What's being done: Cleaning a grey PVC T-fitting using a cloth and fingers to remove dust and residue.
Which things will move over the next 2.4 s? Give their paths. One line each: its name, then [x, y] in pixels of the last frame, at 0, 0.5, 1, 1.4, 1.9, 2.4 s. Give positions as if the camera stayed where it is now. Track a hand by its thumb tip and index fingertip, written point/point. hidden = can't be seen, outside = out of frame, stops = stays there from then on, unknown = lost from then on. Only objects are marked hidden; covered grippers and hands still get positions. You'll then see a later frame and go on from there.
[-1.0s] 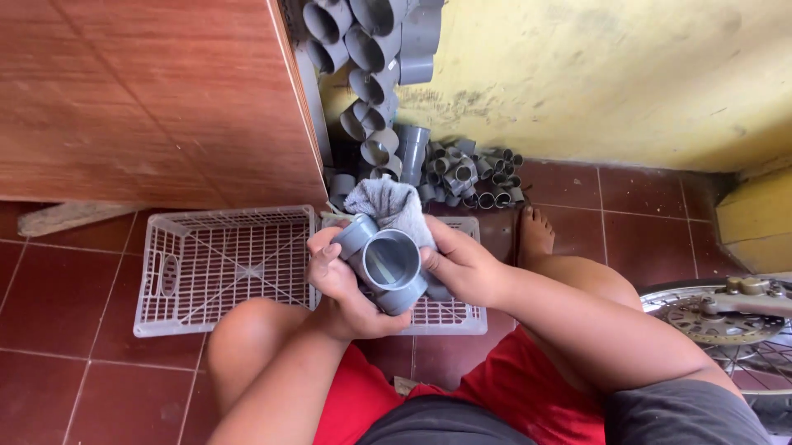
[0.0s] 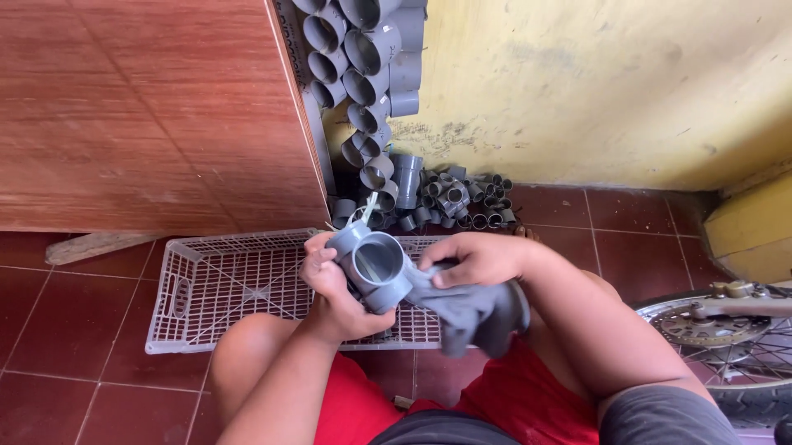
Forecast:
tied bundle of grey PVC T-fittings: [376, 266] [373, 274] [349, 330] [387, 291] [341, 253] [335, 228]
grey cleaning cloth: [470, 309] [432, 307] [510, 292] [416, 251] [396, 256] [396, 259]
left hand: [399, 297]/[329, 260] [401, 308]/[320, 256] [316, 353]/[260, 274] [385, 341]/[314, 267] [345, 297]/[268, 226] [349, 279]/[280, 216]
right hand: [431, 277]/[420, 278] [409, 275]/[401, 260] [525, 246]/[525, 224] [427, 322]/[420, 272] [417, 300]/[402, 272] [407, 272]/[392, 236]

